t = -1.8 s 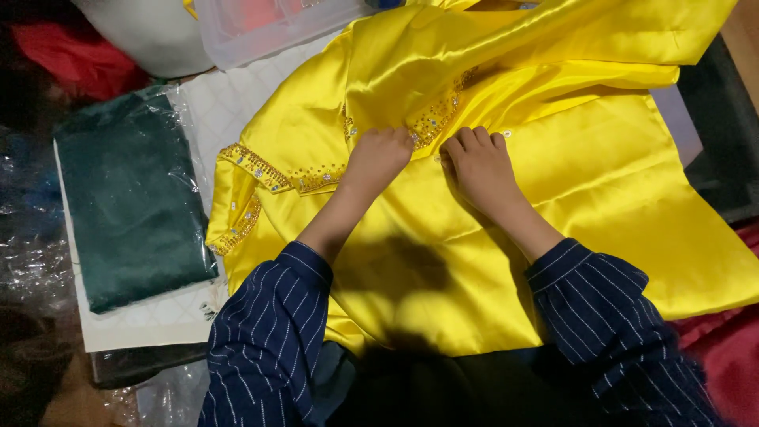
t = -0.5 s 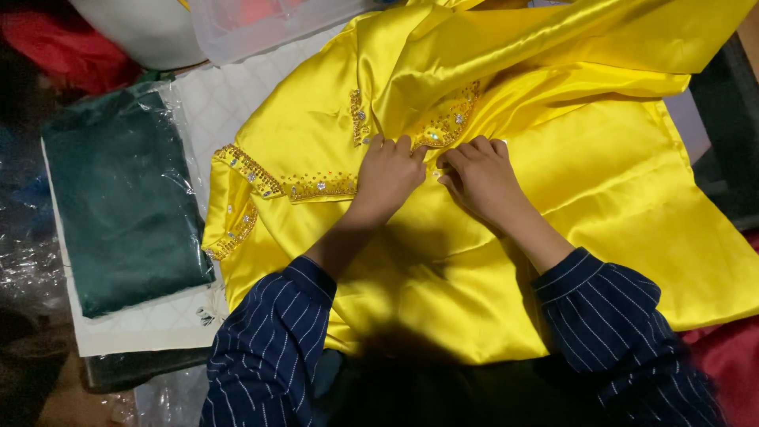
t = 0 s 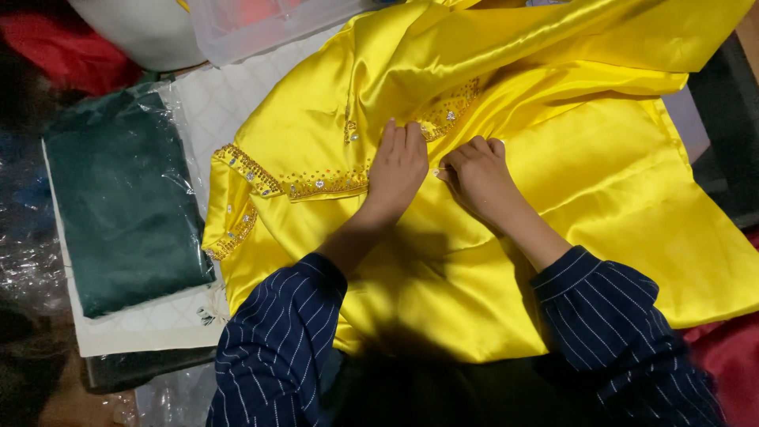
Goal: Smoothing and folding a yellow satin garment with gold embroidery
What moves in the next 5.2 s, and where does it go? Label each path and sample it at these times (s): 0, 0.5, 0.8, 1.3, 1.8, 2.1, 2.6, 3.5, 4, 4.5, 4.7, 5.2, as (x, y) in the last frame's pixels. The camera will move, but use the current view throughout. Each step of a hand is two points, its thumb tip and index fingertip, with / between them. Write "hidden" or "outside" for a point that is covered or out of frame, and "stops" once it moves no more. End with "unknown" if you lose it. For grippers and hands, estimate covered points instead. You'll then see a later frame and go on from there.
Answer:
left hand: (413, 138)/(410, 136) (420, 159)/(427, 150) (424, 165)/(428, 159) (427, 158)/(428, 157) (427, 161)/(428, 158) (428, 172)/(428, 159) (430, 169)/(426, 160) (434, 173)/(427, 164) (435, 166)/(435, 157) (432, 169)/(430, 161) stops

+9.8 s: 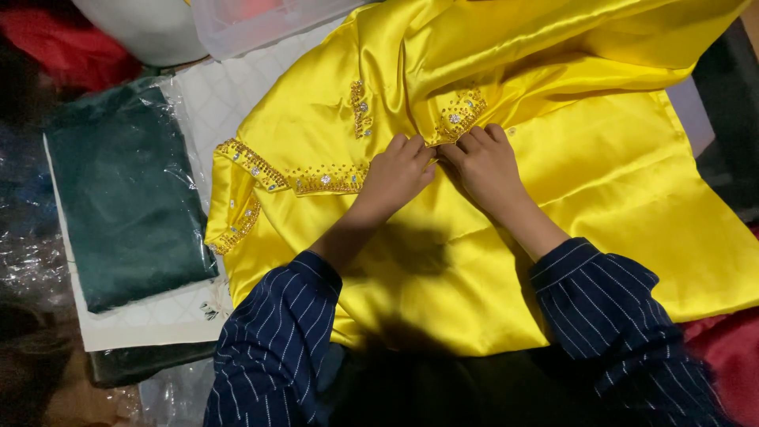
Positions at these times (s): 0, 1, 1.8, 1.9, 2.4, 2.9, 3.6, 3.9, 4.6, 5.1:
yellow satin garment with gold embroidery: (458, 184) (459, 182) (461, 181) (460, 182) (460, 182) (456, 179) (459, 180) (459, 179) (459, 168) (467, 164)
left hand: (436, 164)/(428, 155) (434, 154)/(431, 148) (429, 153)/(437, 145) (428, 152)/(438, 145) (414, 156)/(434, 151) (408, 158)/(439, 137) (400, 177)/(435, 167) (406, 172)/(429, 172) (443, 150)/(444, 143) (461, 137)/(462, 135)
right hand: (437, 155)/(444, 148) (446, 164)/(452, 158) (466, 167)/(459, 149) (469, 163)/(461, 148) (494, 147)/(500, 137) (496, 129)/(503, 124) (499, 103)/(500, 109) (517, 89)/(528, 91) (544, 110)/(562, 104) (520, 138)/(528, 130)

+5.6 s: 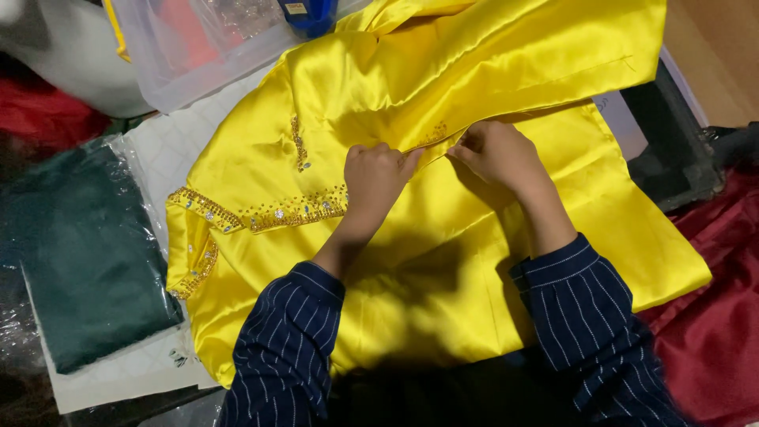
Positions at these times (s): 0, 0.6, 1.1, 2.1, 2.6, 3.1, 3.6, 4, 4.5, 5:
left hand: (421, 150)/(398, 168) (424, 134)/(413, 154) (446, 149)/(450, 134) (452, 133)/(452, 131) (451, 133)/(453, 131) (461, 149)/(455, 135) (463, 145)/(453, 138) (466, 143)/(455, 136) (464, 139)/(454, 134) (462, 136)/(456, 131)
right hand: (455, 154)/(463, 150) (462, 144)/(469, 149) (461, 142)/(468, 143) (466, 145)/(473, 142) (468, 144)/(470, 140) (468, 141)/(471, 140) (475, 151)/(480, 141) (479, 148)/(480, 143) (475, 146)/(472, 140) (473, 149)/(473, 144)

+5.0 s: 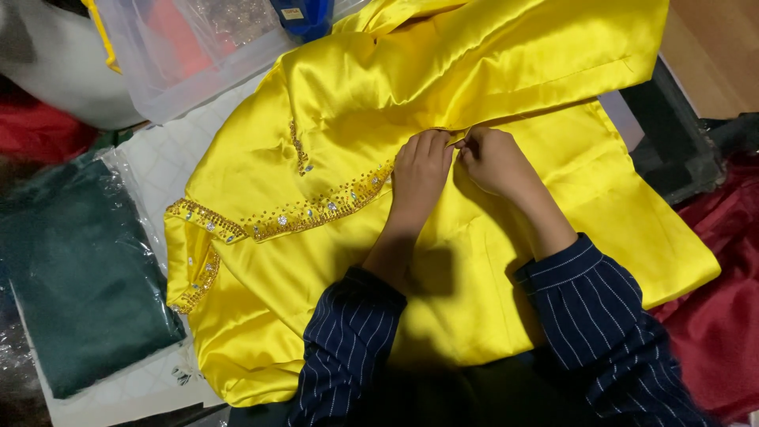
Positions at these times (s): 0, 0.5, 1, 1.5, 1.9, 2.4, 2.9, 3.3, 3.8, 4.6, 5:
right hand: (465, 156)/(465, 151) (465, 155)/(454, 142) (468, 147)/(452, 142) (475, 137)/(456, 134) (475, 136)/(458, 137) (469, 144)/(462, 141) (470, 148)/(465, 144) (466, 146)/(463, 143) (466, 148)/(462, 143) (466, 144)/(464, 138) (468, 151)/(464, 145)

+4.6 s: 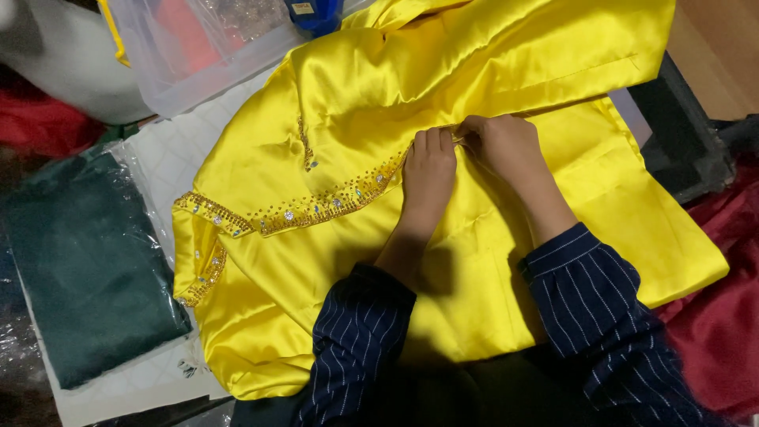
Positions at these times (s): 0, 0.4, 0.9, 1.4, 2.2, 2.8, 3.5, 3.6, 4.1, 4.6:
yellow satin garment with gold embroidery: (429, 185) (429, 185) (426, 185) (426, 185) (421, 186) (419, 181) (414, 183) (411, 185) (414, 183) (415, 179)
left hand: (452, 139)/(444, 138) (450, 143)/(446, 139) (447, 141)/(451, 132) (452, 136)/(451, 134) (439, 140)/(442, 135) (439, 141)/(462, 113) (499, 95)/(500, 87) (492, 93)/(491, 88) (498, 85)/(492, 87) (492, 85)/(490, 85)
right hand: (468, 140)/(466, 135) (470, 148)/(467, 141) (480, 142)/(474, 136) (479, 146)/(467, 139) (498, 133)/(482, 131) (525, 110)/(509, 101) (536, 107)/(510, 86) (538, 109)/(515, 97) (516, 119)/(517, 97) (519, 128)/(521, 109)

